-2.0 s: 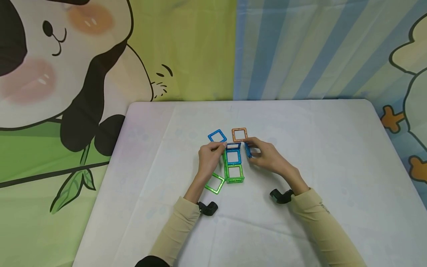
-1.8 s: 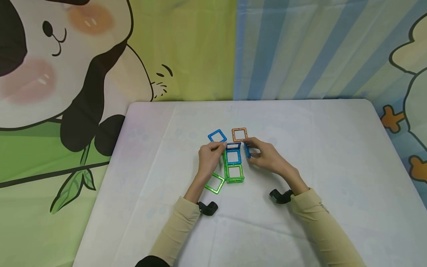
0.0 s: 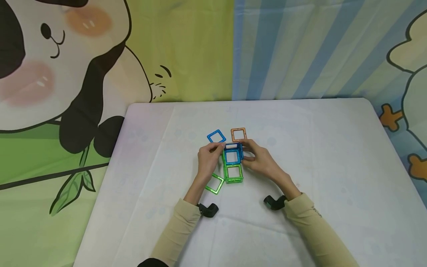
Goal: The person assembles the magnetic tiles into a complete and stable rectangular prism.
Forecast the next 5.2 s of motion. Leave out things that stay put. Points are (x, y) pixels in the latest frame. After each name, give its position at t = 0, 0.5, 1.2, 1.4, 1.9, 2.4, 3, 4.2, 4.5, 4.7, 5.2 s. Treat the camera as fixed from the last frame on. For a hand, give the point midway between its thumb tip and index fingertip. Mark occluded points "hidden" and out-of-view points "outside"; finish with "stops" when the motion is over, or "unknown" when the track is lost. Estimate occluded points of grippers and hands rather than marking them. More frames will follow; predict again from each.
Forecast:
orange square magnetic tile: (239, 134) (239, 134) (239, 134) (239, 134) (239, 134) (238, 135) (239, 136) (243, 137) (246, 137) (249, 137) (251, 139)
right hand: (239, 151) (238, 151) (245, 147) (245, 144) (241, 138) (236, 135) (237, 136) (241, 138) (244, 137) (246, 137) (249, 139)

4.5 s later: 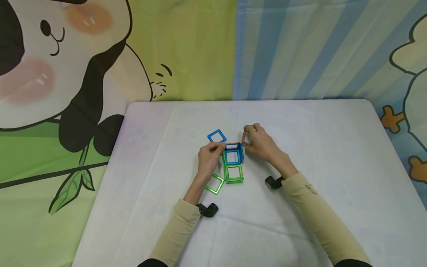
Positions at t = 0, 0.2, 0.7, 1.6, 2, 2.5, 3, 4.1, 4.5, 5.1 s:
orange square magnetic tile: (247, 137) (250, 137) (252, 139) (252, 148) (252, 150) (253, 152) (252, 154) (249, 167) (246, 170) (244, 169)
right hand: (245, 137) (247, 137) (249, 140) (250, 148) (250, 150) (250, 152) (250, 155) (248, 167) (246, 171) (244, 171)

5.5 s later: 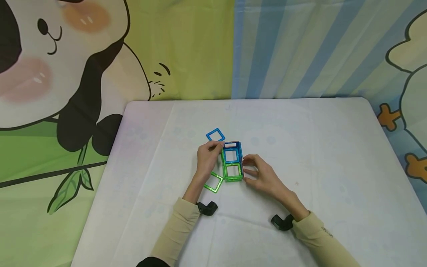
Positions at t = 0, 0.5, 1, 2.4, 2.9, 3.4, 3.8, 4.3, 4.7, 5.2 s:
magnetic tile box structure: (233, 162) (232, 162) (234, 160) (240, 153) stops
blue square magnetic tile: (240, 151) (240, 151) (238, 148) (232, 144) (232, 144) (232, 144) (232, 144) (232, 144) (232, 144) hidden
orange square magnetic tile: (242, 168) (242, 169) (245, 165) (248, 145) stops
blue square magnetic tile: (216, 136) (216, 136) (216, 136) (216, 136) (216, 136) (216, 136) (216, 137) (216, 136) (214, 134) (228, 136)
left hand: (222, 143) (222, 142) (220, 143) (223, 153) (222, 153) (213, 141) (213, 135) (214, 139) (213, 135) (228, 137)
right hand: (242, 170) (239, 171) (244, 167) (256, 145) (254, 152) stops

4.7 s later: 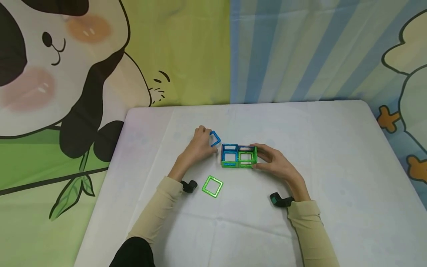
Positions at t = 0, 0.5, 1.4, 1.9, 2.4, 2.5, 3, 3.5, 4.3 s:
blue square magnetic tile: (213, 139) (226, 140) (246, 151) stops
left hand: (212, 140) (226, 141) (247, 154) stops

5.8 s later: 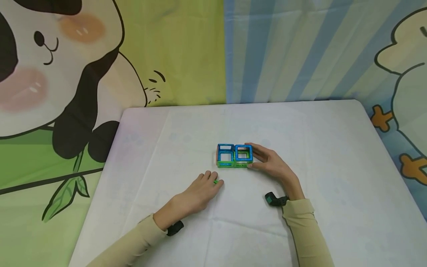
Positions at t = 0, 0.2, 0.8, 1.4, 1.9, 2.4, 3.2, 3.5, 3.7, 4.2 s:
magnetic tile box structure: (235, 156) (235, 156) (235, 156) (235, 156) (234, 157) (235, 156) (235, 156) (235, 156) (234, 156) (231, 148)
blue square magnetic tile: (244, 153) (244, 153) (244, 153) (244, 153) (244, 153) (244, 153) (244, 153) (244, 153) (244, 152) (240, 144)
green square magnetic tile: (213, 184) (213, 183) (215, 180) (218, 163) (225, 153) (227, 152) (226, 152) (226, 153) (226, 152) (222, 145)
left hand: (212, 190) (212, 189) (211, 179) (218, 163) (226, 155) (228, 154) (226, 153) (221, 156) (221, 155) (218, 148)
right hand: (246, 155) (246, 155) (246, 155) (246, 155) (246, 155) (246, 155) (246, 155) (246, 155) (246, 154) (243, 146)

